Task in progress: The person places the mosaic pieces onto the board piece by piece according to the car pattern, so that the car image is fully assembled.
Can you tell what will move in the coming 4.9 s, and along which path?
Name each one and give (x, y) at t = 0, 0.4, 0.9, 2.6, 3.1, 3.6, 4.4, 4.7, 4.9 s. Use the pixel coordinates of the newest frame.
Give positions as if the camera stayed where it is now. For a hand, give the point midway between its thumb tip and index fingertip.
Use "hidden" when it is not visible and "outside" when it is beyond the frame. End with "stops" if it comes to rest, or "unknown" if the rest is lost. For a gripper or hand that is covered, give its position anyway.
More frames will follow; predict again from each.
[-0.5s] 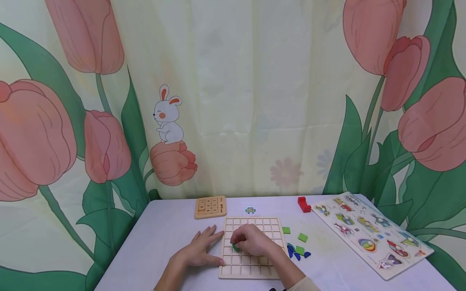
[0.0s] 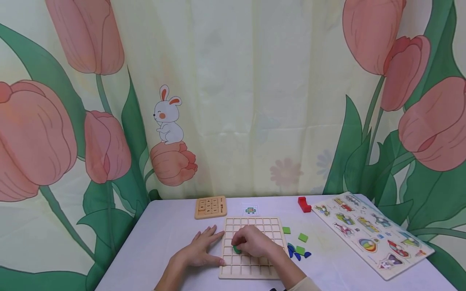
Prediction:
right hand: (236, 250) (236, 251) (236, 253) (272, 221) (279, 222) (285, 226) (288, 232) stops

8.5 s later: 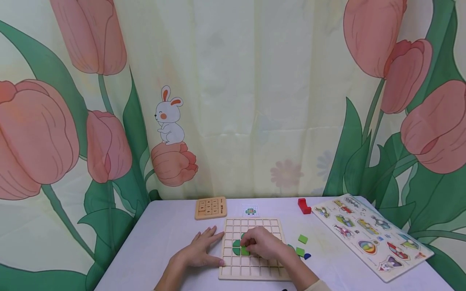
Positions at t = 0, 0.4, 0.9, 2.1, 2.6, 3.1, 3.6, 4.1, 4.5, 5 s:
right hand: (245, 251) (244, 254) (244, 254) (256, 236) (271, 226) (282, 227) (294, 230) (302, 237) stops

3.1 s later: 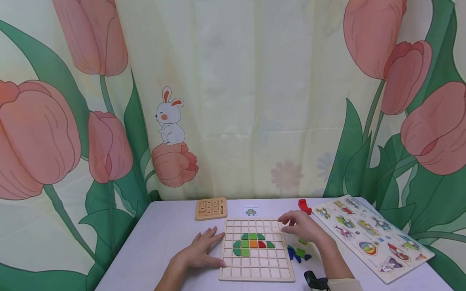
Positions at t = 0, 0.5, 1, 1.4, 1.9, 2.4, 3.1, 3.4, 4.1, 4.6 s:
light green square tile: (303, 241) (303, 241) (303, 239) (302, 240) (302, 240) (301, 238) (294, 232) (283, 231) (266, 234) (259, 238)
right hand: (282, 227) (295, 230) (302, 238) (303, 241) (303, 241) (303, 240) (294, 232) (284, 230) (267, 232) (260, 236)

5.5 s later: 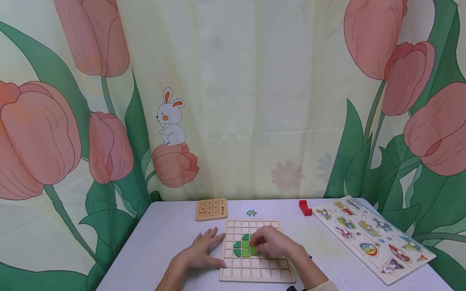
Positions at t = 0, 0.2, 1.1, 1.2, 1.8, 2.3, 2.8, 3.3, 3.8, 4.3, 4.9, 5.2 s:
right hand: (254, 251) (255, 252) (254, 255) (254, 255) (258, 245) (273, 231) (288, 230) (297, 242) (302, 252) (302, 254) (301, 248) (300, 247)

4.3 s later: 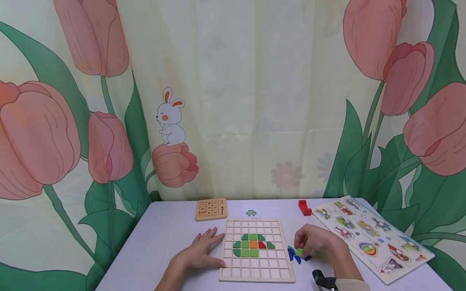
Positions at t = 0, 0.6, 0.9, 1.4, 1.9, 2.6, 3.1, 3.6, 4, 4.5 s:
light green square tile: (299, 252) (297, 246) (297, 246) (295, 240) (289, 233) (274, 235) (266, 242) (263, 250) stops
right hand: (302, 254) (300, 248) (299, 247) (297, 240) (290, 234) (275, 234) (266, 241) (262, 248) (262, 250) (262, 253)

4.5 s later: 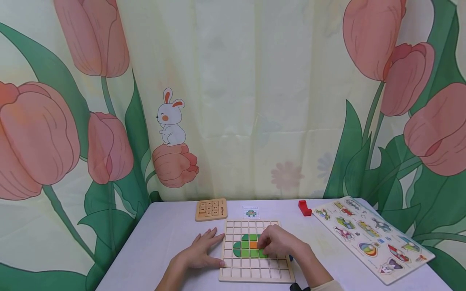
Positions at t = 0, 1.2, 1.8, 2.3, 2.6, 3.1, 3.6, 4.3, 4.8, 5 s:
dark green quarter-circle tile: (289, 242) (289, 242) (289, 242) (289, 242) (289, 242) (288, 240) (288, 240) (287, 239) (279, 239) (275, 240)
right hand: (262, 253) (263, 256) (269, 234) (279, 232) (284, 234) (289, 242) (288, 242) (290, 240) (280, 238) (277, 240)

